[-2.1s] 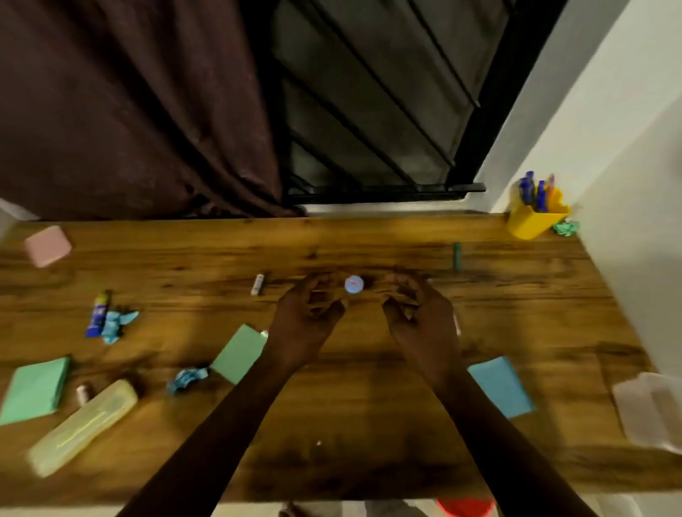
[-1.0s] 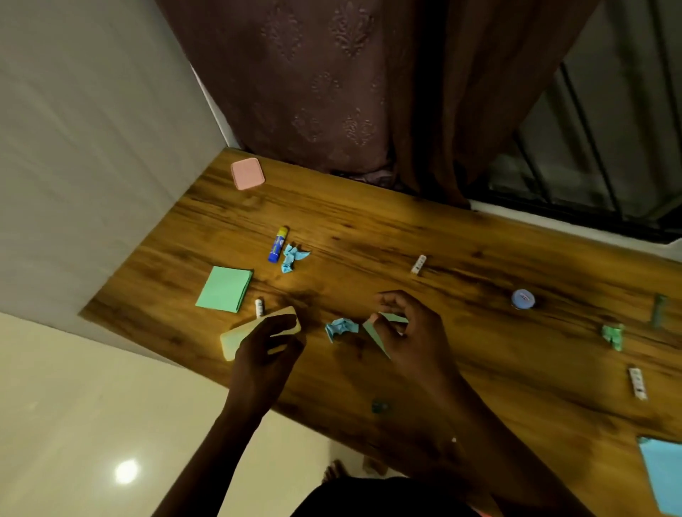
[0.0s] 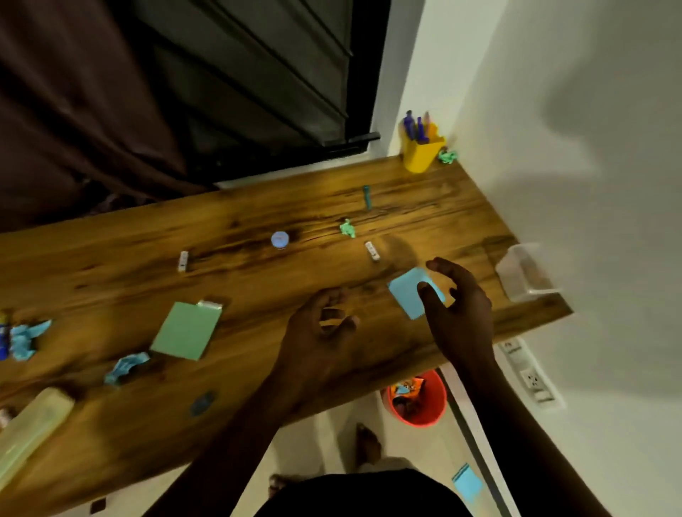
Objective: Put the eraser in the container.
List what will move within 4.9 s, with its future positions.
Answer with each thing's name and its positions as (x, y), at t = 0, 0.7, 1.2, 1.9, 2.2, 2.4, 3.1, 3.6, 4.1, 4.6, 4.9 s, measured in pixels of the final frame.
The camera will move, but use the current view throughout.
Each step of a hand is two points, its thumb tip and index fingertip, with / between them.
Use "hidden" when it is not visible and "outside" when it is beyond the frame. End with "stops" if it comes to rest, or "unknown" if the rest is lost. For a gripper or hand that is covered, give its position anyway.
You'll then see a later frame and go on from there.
clear plastic container: (524, 272) (529, 274) (447, 251) (305, 307) (303, 315) (301, 317) (293, 317) stops
white eraser: (372, 250) (372, 250) (372, 250) (372, 250) (372, 250) (372, 250) (367, 250) (303, 306) (279, 326) (273, 327) (268, 329)
white eraser: (210, 305) (210, 305) (210, 305) (210, 305) (210, 305) (210, 305) (210, 305) (210, 305) (210, 304) (235, 311) (268, 298)
left hand: (358, 318)/(348, 292) (526, 260)/(518, 240) (421, 251)/(429, 236) (285, 333)/(283, 314) (281, 341)/(281, 326) (281, 344)/(280, 331) (221, 342)/(207, 328) (227, 310)/(197, 287) (219, 310)/(201, 295) (245, 321)/(228, 295) (287, 316)/(265, 275)
right hand: (423, 283)/(431, 261) (556, 286)/(563, 285) (482, 254)/(485, 243) (323, 300)/(323, 276) (319, 306)/(321, 284) (318, 308)/(322, 285) (368, 256)/(363, 245) (303, 297)/(298, 294) (280, 319)/(279, 329) (284, 320)/(277, 322) (274, 297)/(269, 296)

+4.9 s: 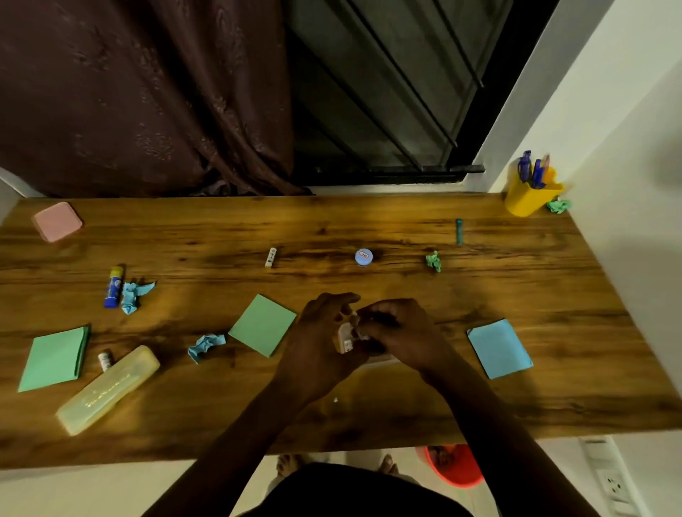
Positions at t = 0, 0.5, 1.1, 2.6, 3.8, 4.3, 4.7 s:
white eraser: (353, 320) (357, 336) (361, 354) stops
white eraser: (271, 257) (271, 257) (277, 257) (368, 342) hidden hidden hidden
white eraser: (106, 360) (106, 360) (106, 360) (106, 360) (116, 342) (293, 327) (374, 333)
left hand: (373, 346)/(357, 297) (291, 287)/(286, 267) (279, 259)/(273, 260) (280, 334)/(280, 325) (120, 328)/(116, 321) (293, 313)/(287, 306) (353, 333)/(349, 324)
right hand: (360, 321)/(355, 318) (359, 338)/(368, 327) (364, 336)/(369, 330) (372, 343)/(373, 328) (267, 342)/(276, 345) (300, 338)/(309, 312) (366, 345)/(365, 330)

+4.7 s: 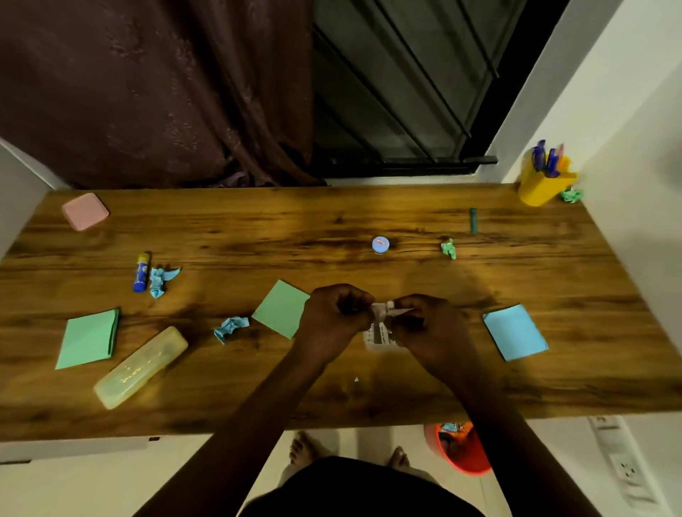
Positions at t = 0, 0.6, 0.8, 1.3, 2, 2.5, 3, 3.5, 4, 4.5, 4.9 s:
pink container lid: (85, 211) (85, 211) (85, 211) (85, 211) (85, 211) (84, 210) (80, 213) (117, 227) (266, 254) (389, 317) (396, 325)
white eraser: (396, 311) (377, 327) hidden hidden hidden hidden hidden hidden hidden hidden hidden
left hand: (376, 311)/(373, 302) (290, 306)/(295, 300) (275, 313)/(279, 306) (263, 331)/(264, 324) (84, 263)/(85, 256) (59, 213)/(59, 205) (63, 214)/(56, 202) (80, 225)/(83, 214) (217, 241)/(232, 241) (363, 312)/(358, 304) (369, 315)/(362, 306)
right hand: (389, 323)/(387, 308) (374, 334)/(383, 316) (372, 331)/(381, 319) (357, 300)/(367, 310) (131, 262)/(137, 255) (78, 231)/(106, 220) (85, 217)/(110, 213) (146, 225)/(144, 224) (291, 248)/(296, 234) (416, 307)/(415, 296) (425, 321)/(423, 310)

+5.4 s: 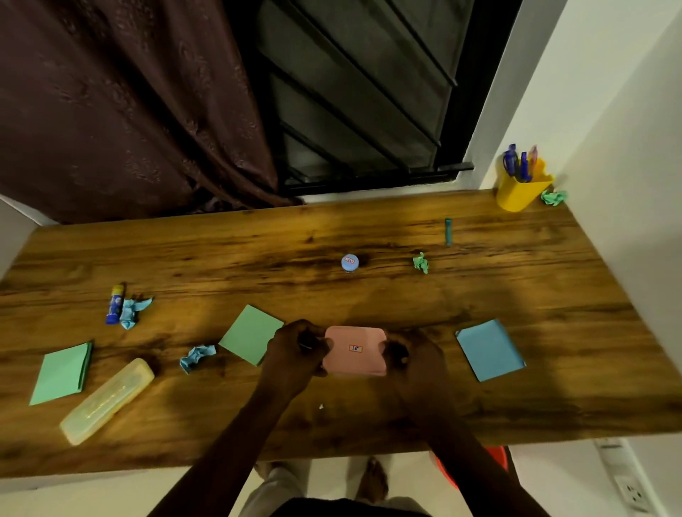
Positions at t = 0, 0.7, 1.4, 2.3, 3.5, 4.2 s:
crumpled green paper: (421, 263) (421, 263) (376, 271) (418, 362) hidden hidden
crumpled blue paper: (197, 357) (197, 357) (206, 352) (325, 339) (508, 473) (541, 473)
left hand: (330, 343)/(322, 337) (291, 333)/(292, 331) (216, 359)/(203, 341) (314, 346)/(324, 341) (540, 494)/(549, 483) (550, 491)/(550, 466)
right hand: (381, 349)/(385, 336) (406, 280)/(415, 247) (377, 279)/(376, 266) (408, 372)/(414, 353) (567, 495)/(566, 477) outside

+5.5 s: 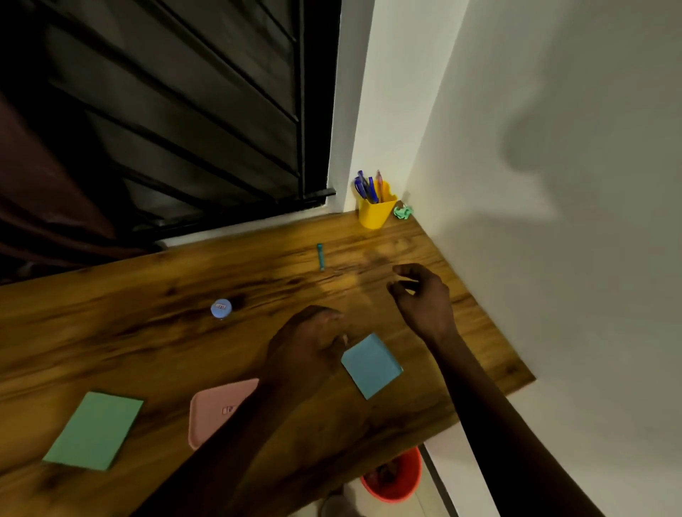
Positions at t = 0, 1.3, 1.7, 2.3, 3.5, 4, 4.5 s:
crumpled green paper: (403, 211) (384, 232) (251, 296) (71, 385) (361, 442) (458, 489) hidden
crumpled blue paper: outside outside outside outside (297, 444) (403, 512) (408, 500)
left hand: (345, 332)/(344, 321) (288, 283)/(284, 267) (143, 345)/(135, 329) outside (305, 462)/(300, 433) outside/(403, 501) (419, 512)/(408, 496)
right hand: (392, 281)/(396, 268) (378, 233)/(378, 224) (241, 302)/(242, 282) (46, 404)/(46, 371) (354, 454)/(357, 429) (459, 488)/(463, 475) (467, 469)/(466, 459)

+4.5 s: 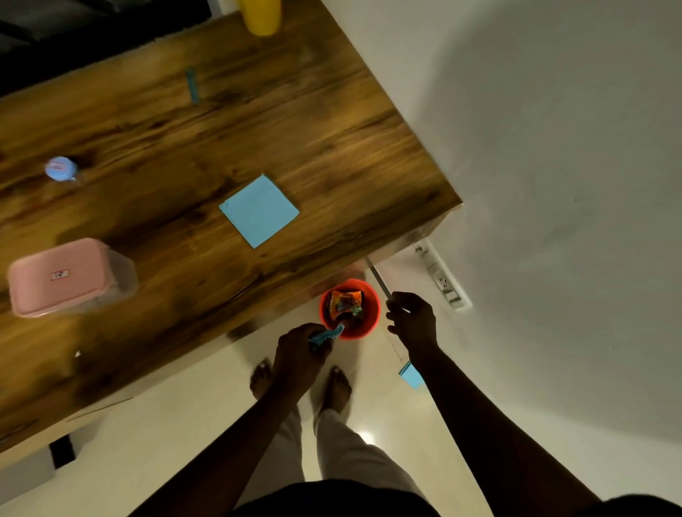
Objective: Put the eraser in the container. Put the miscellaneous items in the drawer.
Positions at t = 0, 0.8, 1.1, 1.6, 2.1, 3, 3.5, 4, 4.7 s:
left hand: (334, 343)/(327, 333) (307, 350)/(304, 340) (209, 392)/(205, 381) outside outside outside outside outside outside
right hand: (389, 303)/(391, 295) (358, 345)/(352, 335) (246, 367)/(242, 364) (37, 481)/(20, 486) outside outside (15, 446)/outside (8, 507)/(19, 503) outside

